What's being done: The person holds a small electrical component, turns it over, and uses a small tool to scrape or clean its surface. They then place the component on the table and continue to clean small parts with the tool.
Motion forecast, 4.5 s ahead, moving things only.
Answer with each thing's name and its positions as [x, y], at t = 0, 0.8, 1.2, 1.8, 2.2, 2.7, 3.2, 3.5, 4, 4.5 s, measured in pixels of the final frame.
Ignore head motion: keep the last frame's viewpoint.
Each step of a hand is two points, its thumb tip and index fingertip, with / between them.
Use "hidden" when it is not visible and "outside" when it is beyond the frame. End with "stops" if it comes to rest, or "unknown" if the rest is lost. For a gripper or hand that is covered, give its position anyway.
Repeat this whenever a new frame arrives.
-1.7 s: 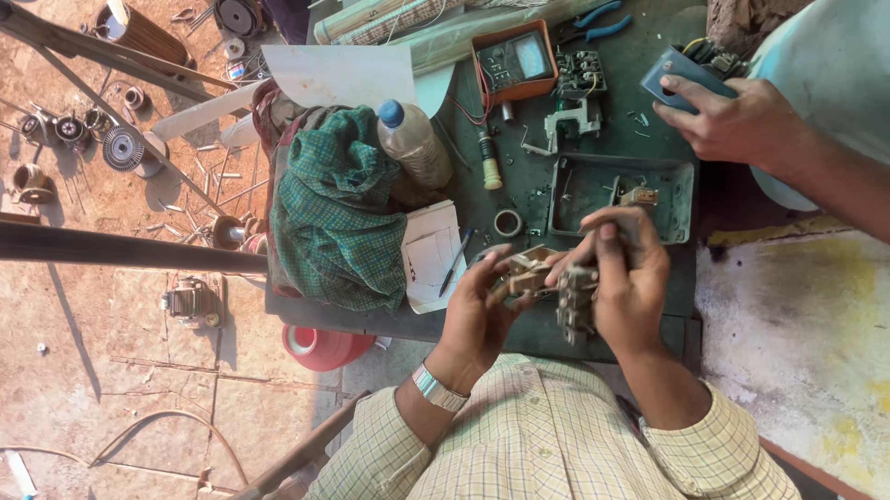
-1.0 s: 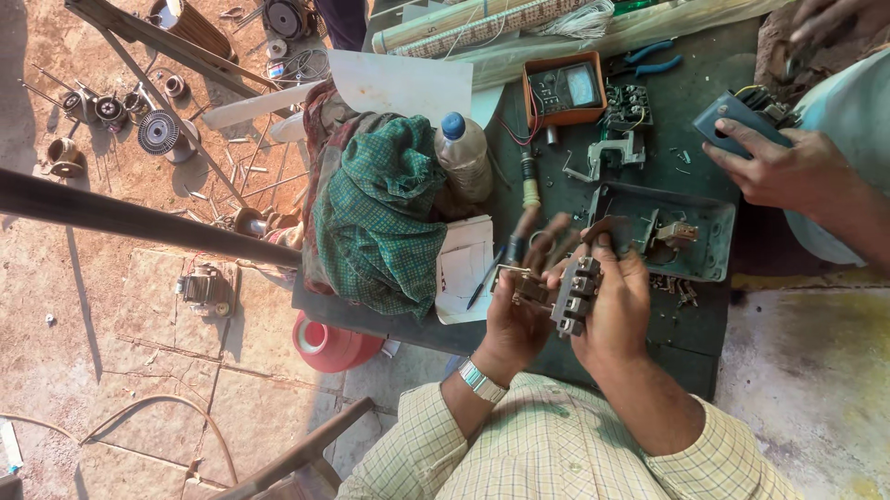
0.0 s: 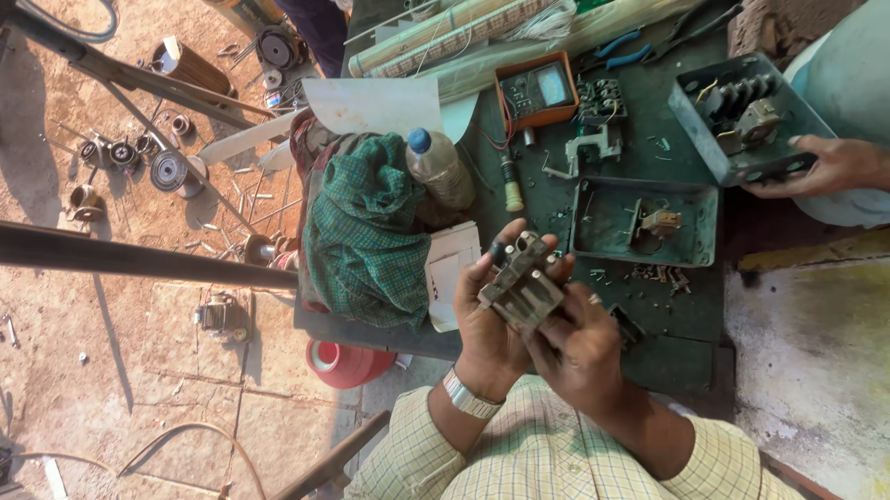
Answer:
grey plastic contact carrier: [520, 283] [520, 294] [486, 296] [429, 347] [404, 340] [421, 327] [411, 334] [391, 341] [390, 324] [412, 314]
folded piece of sandpaper: [559, 319] [542, 332] [515, 352] [468, 400] [456, 382] [467, 377] [451, 368] [428, 376] [432, 366] [441, 360]
left hand: [480, 256]/[517, 221] [475, 266]/[509, 237] [455, 277]/[486, 245] [376, 324]/[400, 282] [372, 326]/[394, 279] [392, 312]/[416, 267] [383, 318]/[410, 281] [362, 331]/[386, 294] [342, 313]/[368, 276] [357, 279]/[393, 247]
right hand: [521, 327]/[522, 309] [535, 368]/[515, 321] [514, 373]/[501, 334] [471, 406]/[461, 381] [479, 404]/[464, 382] [481, 395]/[466, 374] [469, 390]/[438, 357] [449, 397]/[415, 367] [435, 387]/[417, 355] [436, 377]/[427, 348]

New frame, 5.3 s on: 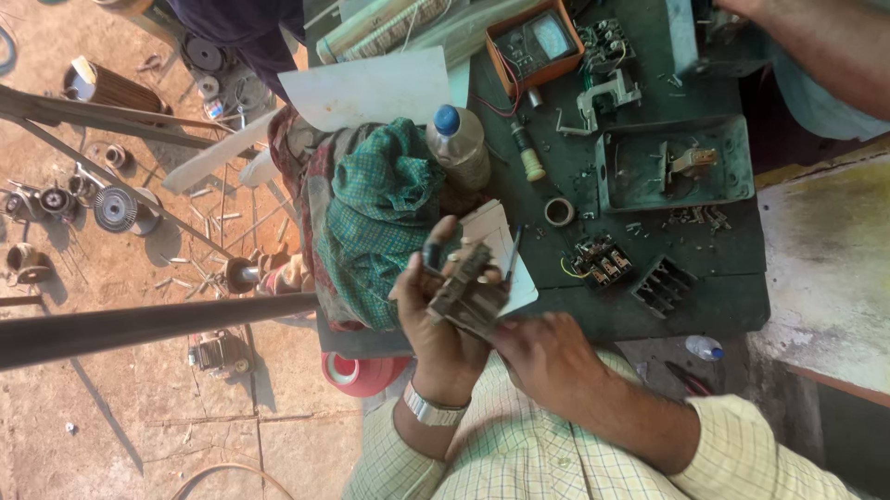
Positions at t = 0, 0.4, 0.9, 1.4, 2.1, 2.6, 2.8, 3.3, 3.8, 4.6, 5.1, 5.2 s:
grey plastic contact carrier: [467, 290] [474, 286] [473, 286] [455, 278] [569, 324] hidden hidden hidden hidden hidden hidden hidden
metal armature bracket: hidden hidden hidden hidden [466, 274] [528, 279] [528, 273] [528, 249] [509, 271] [533, 254] stops
folded piece of sandpaper: [498, 337] [500, 338] [500, 339] [519, 373] [721, 289] [624, 244] [619, 240] [660, 231] [612, 237] [741, 241] [738, 257] [738, 262]
contactor block with yellow wire: [599, 261] [599, 261] [599, 261] [599, 261] [599, 261] [599, 261] [599, 261] [635, 251] [592, 264] [566, 238] stops
left hand: [414, 261]/[449, 222] [415, 262]/[446, 219] [413, 260]/[449, 216] [414, 249]/[461, 207] [515, 290]/[541, 242] [546, 299]/[539, 282] [545, 291]/[537, 292] [523, 274]/[516, 277] [512, 278]/[500, 275] [518, 279]/[509, 261] [620, 307]/[681, 267] [635, 323]/[674, 262]
right hand: [512, 350]/[488, 326] [509, 352]/[490, 323] [515, 349]/[492, 321] [540, 394]/[513, 362] [702, 281]/[695, 271] [581, 303]/[621, 228] [586, 301]/[619, 223] [623, 293]/[674, 212] [587, 299]/[610, 222] [718, 242]/[723, 224] [717, 269]/[723, 240] [719, 273]/[726, 245]

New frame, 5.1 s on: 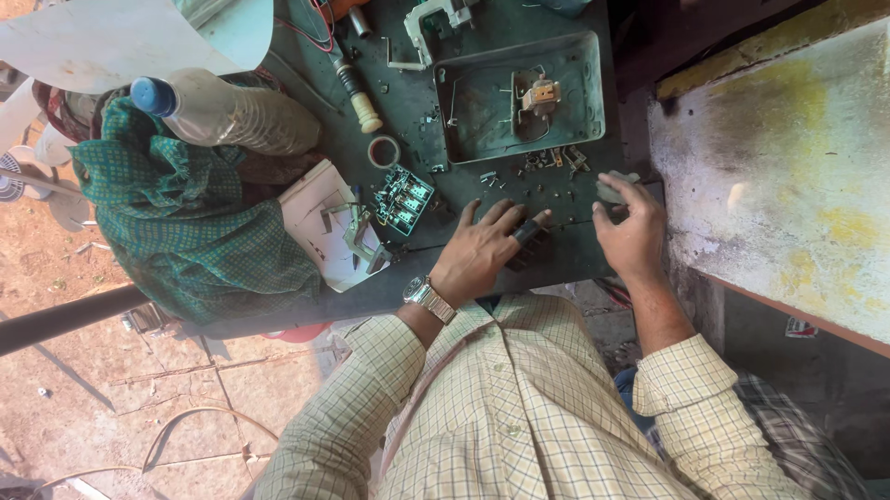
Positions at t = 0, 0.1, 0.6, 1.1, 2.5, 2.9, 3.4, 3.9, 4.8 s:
folded piece of sandpaper: [615, 189] [615, 194] [603, 197] [604, 199] [513, 217] [572, 240] [610, 186] [591, 168] [512, 249]
black ribbed plastic cover: [526, 242] [522, 242] [456, 237] [387, 190] [434, 192] [373, 120] [338, 51] [344, 69] [344, 69]
left hand: [495, 253]/[549, 209] [508, 269]/[540, 205] [453, 274]/[458, 208] [363, 239]/[403, 154] [425, 221]/[428, 165] [411, 143]/[349, 71] [363, 64]/outside [434, 185]/[389, 130] [475, 266]/[463, 217]
right hand: [595, 203]/[600, 172] [597, 207]/[603, 177] [588, 208]/[590, 183] [588, 204]/[592, 182] [495, 223]/[492, 203] [555, 240]/[556, 226] [587, 182]/[592, 161] [556, 167]/[572, 145] [495, 253]/[489, 236]

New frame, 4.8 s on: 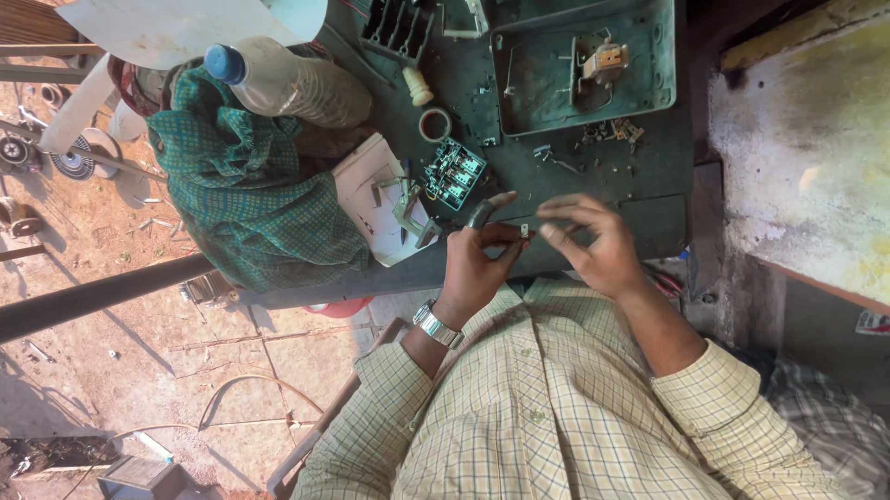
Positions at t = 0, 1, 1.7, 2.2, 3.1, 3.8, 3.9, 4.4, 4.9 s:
folded piece of sandpaper: [563, 226] [536, 198] [532, 201] [552, 204] [566, 207] stops
small metal contact strip: [524, 231] [636, 212] [556, 198] [562, 199] [579, 184] [562, 188] [564, 193] hidden hidden
left hand: [524, 243]/[514, 192] [547, 194]/[544, 182] [544, 209]/[539, 202] [556, 215]/[547, 215] [553, 239]/[545, 240] [547, 246]/[541, 252] [547, 245]/[541, 251] [543, 241]/[538, 246] [540, 242]/[539, 246]
right hand: [545, 231]/[540, 213] [633, 219]/[635, 211] [564, 205]/[558, 194] [566, 200]/[563, 191] [577, 189]/[573, 180] [566, 194]/[560, 184] stops

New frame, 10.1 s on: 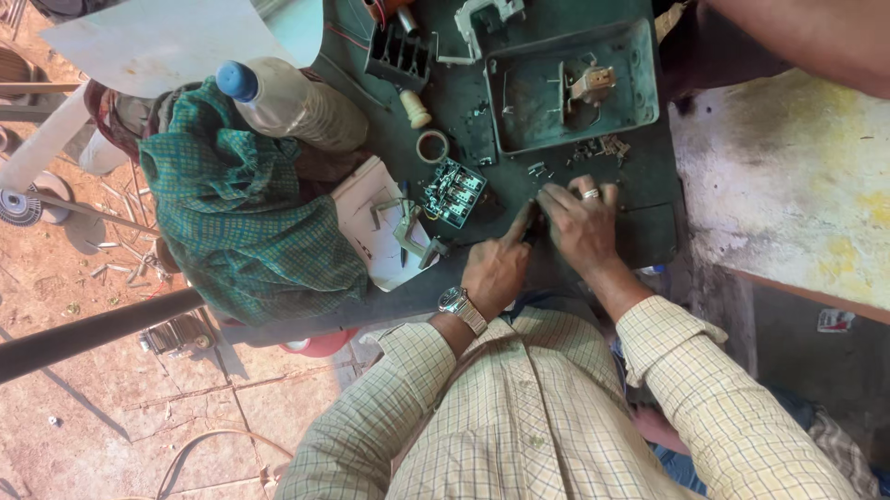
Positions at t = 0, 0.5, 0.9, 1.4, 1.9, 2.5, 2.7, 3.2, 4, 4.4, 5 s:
small metal contact strip: hidden hidden hidden [583, 194] [601, 181] [613, 163] stops
small metal contact strip: hidden hidden hidden hidden hidden [621, 169] [625, 172] [627, 216] hidden hidden hidden
left hand: [519, 255]/[517, 259] [521, 253]/[523, 244] [525, 251]/[526, 226] [518, 248]/[524, 234] [509, 260]/[510, 263] [505, 263]/[515, 257] [507, 263]/[512, 264] [499, 264]/[529, 225] [507, 266]/[506, 269] [506, 267]/[503, 271] [509, 265]/[511, 267]
right hand: [548, 211]/[539, 195] [552, 215]/[540, 196] [552, 213]/[541, 195] [596, 199]/[593, 191] [593, 173]/[598, 163] [615, 161]/[620, 154] [623, 162]/[624, 154] [643, 213]/[640, 207] [531, 206]/[529, 194] [534, 211]/[527, 203] [538, 209]/[530, 198]

